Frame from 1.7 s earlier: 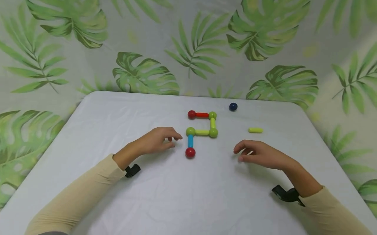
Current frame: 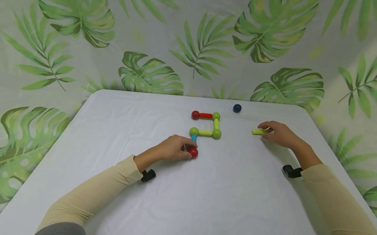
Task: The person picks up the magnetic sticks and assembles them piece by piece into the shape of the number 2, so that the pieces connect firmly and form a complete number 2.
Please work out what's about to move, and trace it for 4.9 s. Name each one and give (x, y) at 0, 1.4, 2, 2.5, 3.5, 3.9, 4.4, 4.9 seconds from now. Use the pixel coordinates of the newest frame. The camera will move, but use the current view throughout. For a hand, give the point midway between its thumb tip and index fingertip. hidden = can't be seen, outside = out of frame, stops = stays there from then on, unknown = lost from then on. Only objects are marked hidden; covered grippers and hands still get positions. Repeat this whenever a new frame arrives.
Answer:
yellow-green magnetic stick: (259, 132) (226, 150) (215, 151) (209, 153) (206, 153) stops
right hand: (261, 132) (228, 150) (217, 152) (210, 154) (208, 153) (209, 152) (222, 141) (237, 133)

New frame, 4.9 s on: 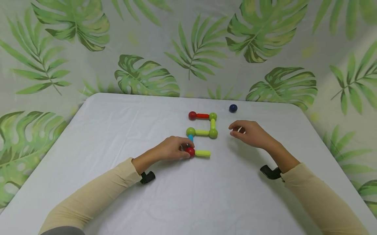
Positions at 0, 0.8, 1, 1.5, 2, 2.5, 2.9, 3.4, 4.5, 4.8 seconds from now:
dark blue magnetic ball: (233, 108) (233, 108) (233, 108) (233, 110) (237, 106) (244, 116) (254, 133) (245, 149) (228, 155) (225, 154)
right hand: (232, 132) (236, 106) (236, 106) (235, 109) (236, 105) (244, 116) (252, 135) (244, 148) (230, 156) (227, 154)

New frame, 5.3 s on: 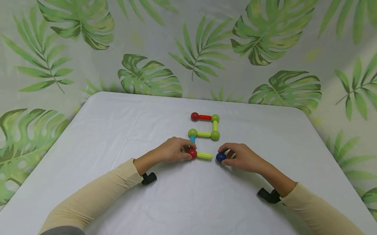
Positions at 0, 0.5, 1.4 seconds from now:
left hand: (196, 153) (197, 154) (190, 149)
right hand: (223, 158) (220, 158) (235, 155)

